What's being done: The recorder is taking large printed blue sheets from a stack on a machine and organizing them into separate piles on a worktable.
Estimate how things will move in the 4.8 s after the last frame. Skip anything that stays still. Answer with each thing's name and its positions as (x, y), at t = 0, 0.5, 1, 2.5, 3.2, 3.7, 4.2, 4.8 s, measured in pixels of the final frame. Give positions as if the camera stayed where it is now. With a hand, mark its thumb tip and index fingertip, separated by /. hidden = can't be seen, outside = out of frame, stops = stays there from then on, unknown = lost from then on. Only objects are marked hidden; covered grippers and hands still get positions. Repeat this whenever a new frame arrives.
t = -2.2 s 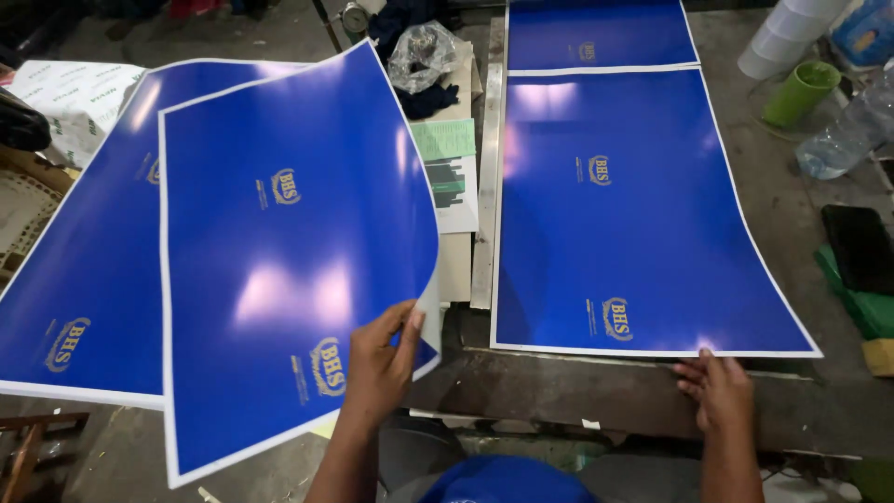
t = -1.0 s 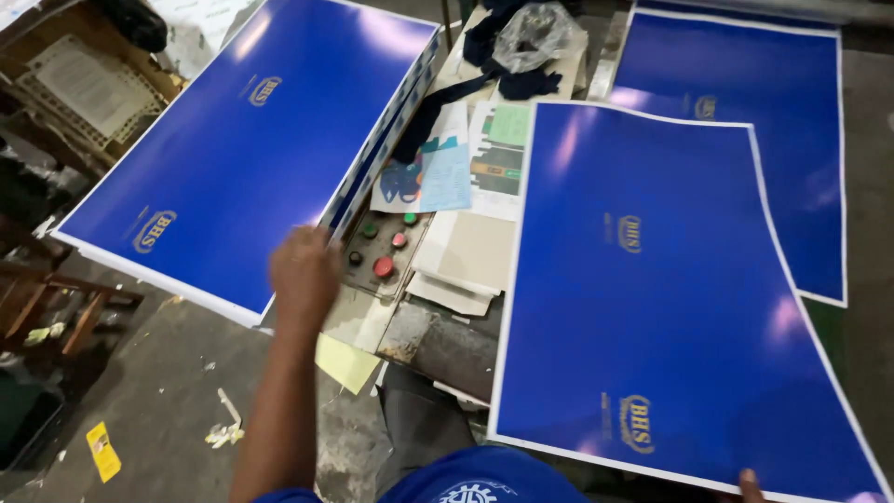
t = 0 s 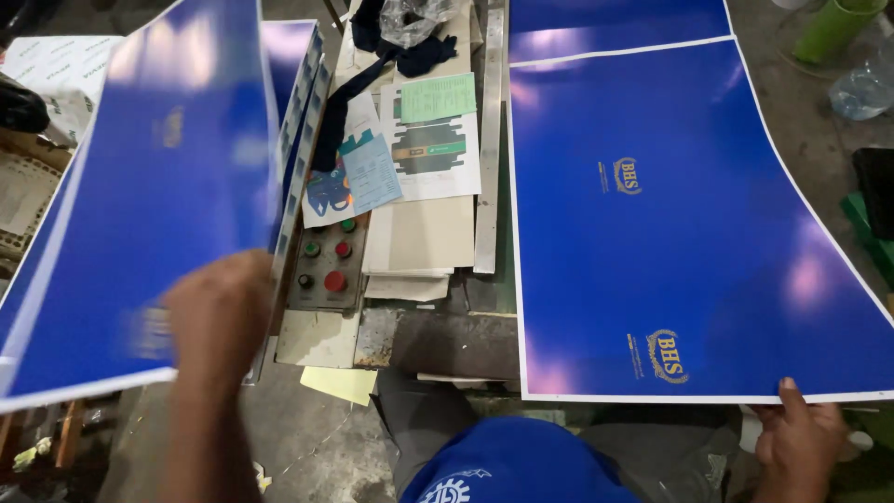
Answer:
blue BHS printed sheet: (659, 224) (656, 224) (634, 173) (598, 27) (598, 27) (598, 27) (598, 27) hidden
blue BHS printed sheet: (168, 203) (330, 229) (377, 226) (650, 213) (645, 219) (650, 230) (636, 186) (609, 45)
blue BHS printed sheet: (286, 77) (286, 77) (286, 77) (130, 211) (240, 217) (332, 232) (380, 236) (435, 244)
left hand: (258, 265)/(259, 282) (446, 289)/(438, 284) (489, 288)/(482, 276) (222, 333)/(207, 336) (375, 264)/(367, 264) (449, 262)/(443, 266) (472, 273)/(466, 272) (590, 308)/(592, 292)
right hand: (786, 382)/(795, 369) (760, 388)/(774, 370) (728, 318)/(732, 309) (748, 363)/(762, 342) (743, 377)/(748, 371) (745, 397)/(753, 387) (716, 329)/(723, 319) (571, 389)/(580, 337)

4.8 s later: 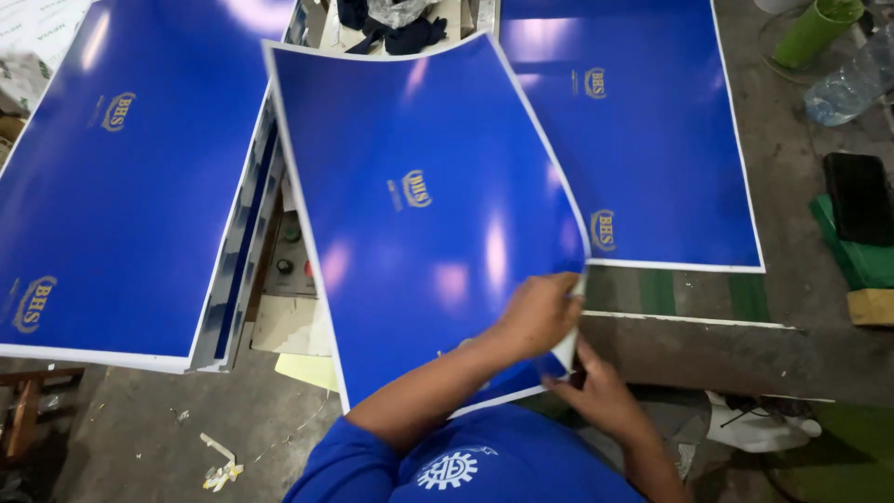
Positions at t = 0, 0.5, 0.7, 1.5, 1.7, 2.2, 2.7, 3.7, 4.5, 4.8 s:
blue BHS printed sheet: (426, 231) (563, 219) (597, 217) (643, 224) (646, 222) (644, 225) (621, 184) (567, 30) stops
blue BHS printed sheet: (126, 175) (126, 175) (126, 175) (126, 127) (217, 166) (323, 208) (369, 223) (549, 213) (635, 219) (640, 217)
blue BHS printed sheet: hidden hidden hidden (126, 175) (126, 175) (126, 175) (126, 175) (126, 175) (117, 148) (243, 176)
left hand: (578, 302)/(581, 286) (340, 260)/(337, 232) (218, 274)/(178, 267) (125, 246)/(119, 267) (309, 253)/(294, 258) (464, 275)/(454, 275) (482, 283)/(471, 281) (270, 254)/(252, 236) (113, 254)/(108, 283) (356, 244)/(348, 242)
right hand: (553, 381)/(564, 329) (667, 362)/(674, 356) (713, 364)/(721, 353) (759, 392)/(769, 376) (759, 389)/(768, 378) (746, 394)/(763, 376) (716, 330)/(714, 329) (681, 363)/(690, 346) (768, 398)/(770, 390) (768, 398)/(776, 388)

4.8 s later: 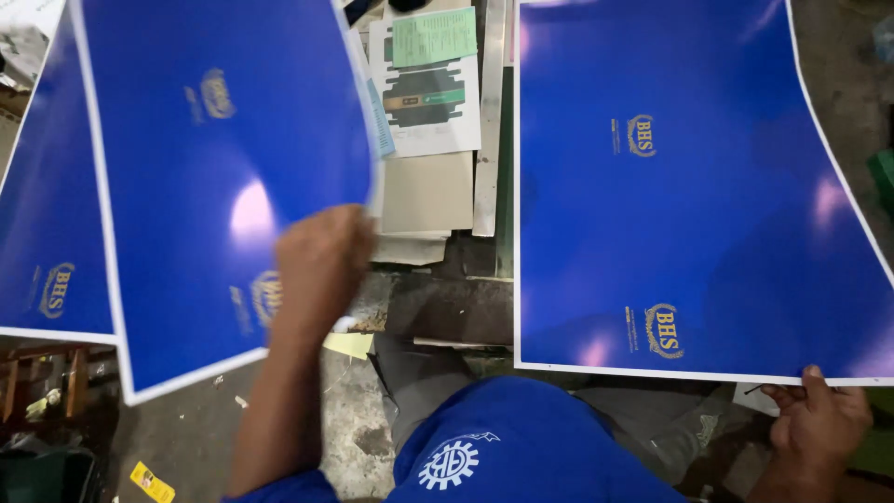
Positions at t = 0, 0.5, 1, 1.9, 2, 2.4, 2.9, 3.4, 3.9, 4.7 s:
blue BHS printed sheet: (673, 182) (684, 185) (681, 162) outside stops
blue BHS printed sheet: (230, 168) (399, 163) (416, 169) (491, 173) (517, 171) (606, 181) (673, 184) (686, 183) (679, 177) (659, 111)
blue BHS printed sheet: (49, 196) (49, 196) (49, 196) (49, 196) (49, 196) (49, 196) (121, 144) (130, 100) (278, 176) (400, 191)
left hand: (366, 226)/(357, 224) (492, 240)/(482, 236) (498, 243)/(487, 238) (638, 301)/(640, 269) (622, 303)/(617, 251) (244, 246)/(211, 237) (165, 269)/(162, 280) (97, 248)/(85, 262) (423, 238)/(410, 233) (542, 249)/(532, 241)
right hand: (809, 371)/(818, 361) (798, 372)/(801, 365) (769, 343)/(781, 332) (595, 335)/(597, 319) (627, 327)/(624, 318) (731, 336)/(740, 317) (793, 355)/(798, 345) (791, 363)/(797, 358) (772, 357)/(775, 350) (733, 285)/(727, 280)

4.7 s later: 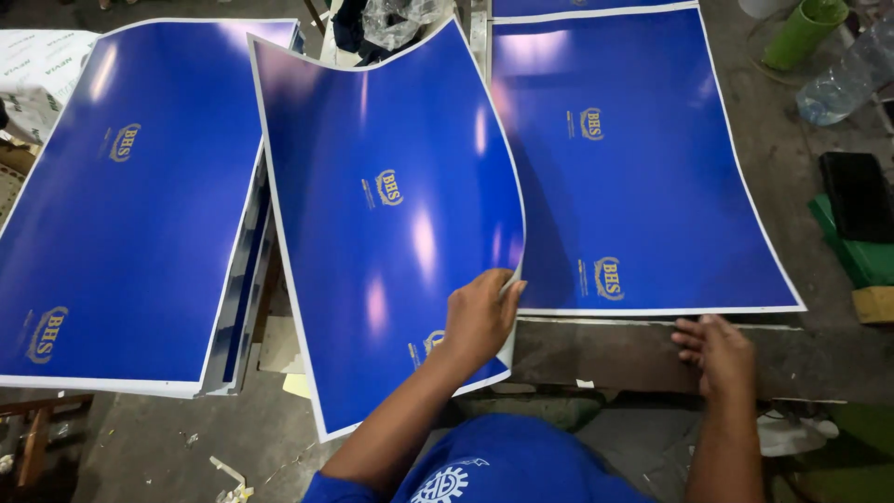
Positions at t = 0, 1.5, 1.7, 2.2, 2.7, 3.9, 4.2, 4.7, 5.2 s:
blue BHS printed sheet: (619, 161) (577, 40) (577, 40) (577, 40) (577, 40) hidden hidden hidden hidden
blue BHS printed sheet: (391, 231) (630, 224) (638, 225) (648, 227) (637, 217) (573, 33) stops
blue BHS printed sheet: (133, 203) (130, 200) (132, 189) (138, 174) (321, 226) (490, 223) (559, 226) (620, 218) (630, 220)
blue BHS printed sheet: hidden (105, 202) (105, 202) (105, 202) (105, 202) (105, 202) (105, 202) (141, 182) (220, 167)
left hand: (522, 283)/(513, 277) (182, 327)/(169, 331) (133, 312)/(123, 325) (170, 270)/(148, 295) (459, 278)/(443, 277) (594, 316)/(583, 287) (279, 268)/(274, 250) (179, 314)/(170, 318) (275, 259)/(271, 275)
right hand: (703, 316)/(698, 312) (764, 384)/(769, 373) (768, 392)/(771, 383) (766, 395)/(772, 384) (743, 384)/(749, 375) (601, 365)/(603, 353) (680, 364)/(685, 351) (750, 385)/(757, 374) (744, 390)/(756, 379)

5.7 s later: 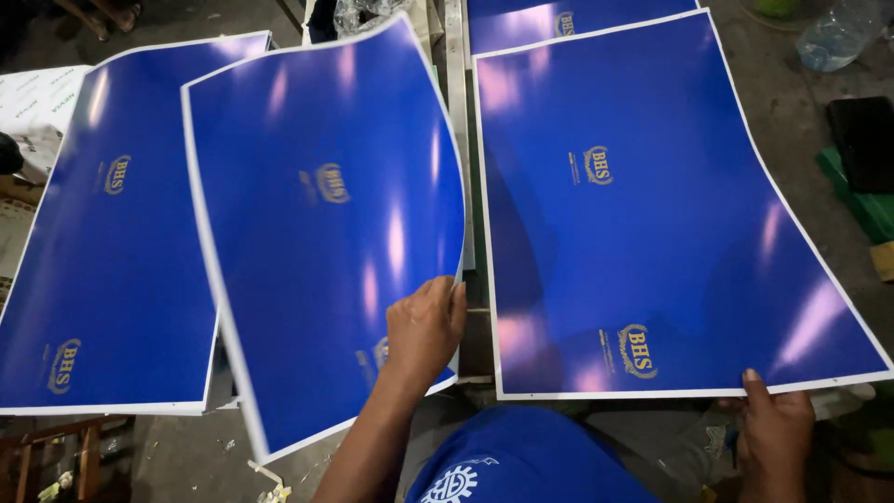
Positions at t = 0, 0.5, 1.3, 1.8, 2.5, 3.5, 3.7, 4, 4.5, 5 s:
blue BHS printed sheet: (631, 210) (618, 179) (497, 26) (497, 26) (497, 26) (497, 26) (497, 26) (497, 26) hidden hidden
blue BHS printed sheet: (335, 238) (352, 242) (462, 225) (590, 208) (633, 200) (623, 199) (615, 185) (599, 153) outside outside
blue BHS printed sheet: (119, 231) (119, 231) (119, 231) (119, 231) (112, 199) (348, 216) (349, 220) (348, 225) (444, 215) (555, 208)
left hand: (460, 287)/(448, 298) (460, 288)/(453, 286) (632, 309)/(625, 287) (247, 296)/(224, 286) (104, 330)/(99, 340) (447, 279)/(437, 283) (446, 283)/(437, 285) (460, 290)/(454, 281) (594, 288)/(597, 267) (320, 289)/(321, 264)
right hand: (748, 372)/(762, 356) (724, 324)/(729, 318) (600, 356)/(598, 349) (731, 354)/(734, 345) (770, 367)/(776, 363) (734, 370)/(738, 363) (719, 346)/(725, 338) (702, 294)/(700, 288) (568, 367)/(575, 334) (689, 337)/(687, 329)

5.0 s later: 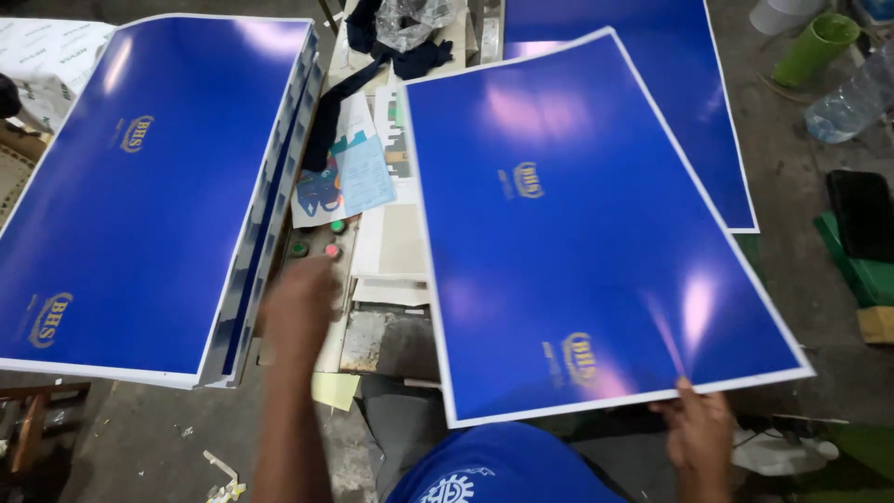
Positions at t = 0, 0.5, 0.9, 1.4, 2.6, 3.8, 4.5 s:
blue BHS printed sheet: (566, 238) (628, 239) (641, 238) (640, 236) (614, 48) stops
blue BHS printed sheet: (147, 193) (137, 186) (128, 167) (301, 213) (434, 232) (634, 237) (649, 240)
blue BHS printed sheet: hidden hidden (155, 194) (155, 194) (155, 194) (159, 181) (279, 172)
left hand: (328, 288)/(332, 264) (198, 346)/(160, 353) (134, 301)/(127, 310) (442, 289)/(437, 285) (567, 338)/(569, 322) (204, 332)/(182, 341) (344, 262)/(333, 277)
right hand: (679, 379)/(678, 371) (758, 385)/(757, 374) (763, 401)/(763, 394) (740, 411)/(742, 404) (616, 373)/(617, 352) (764, 395)/(764, 385) (764, 410)/(773, 400)

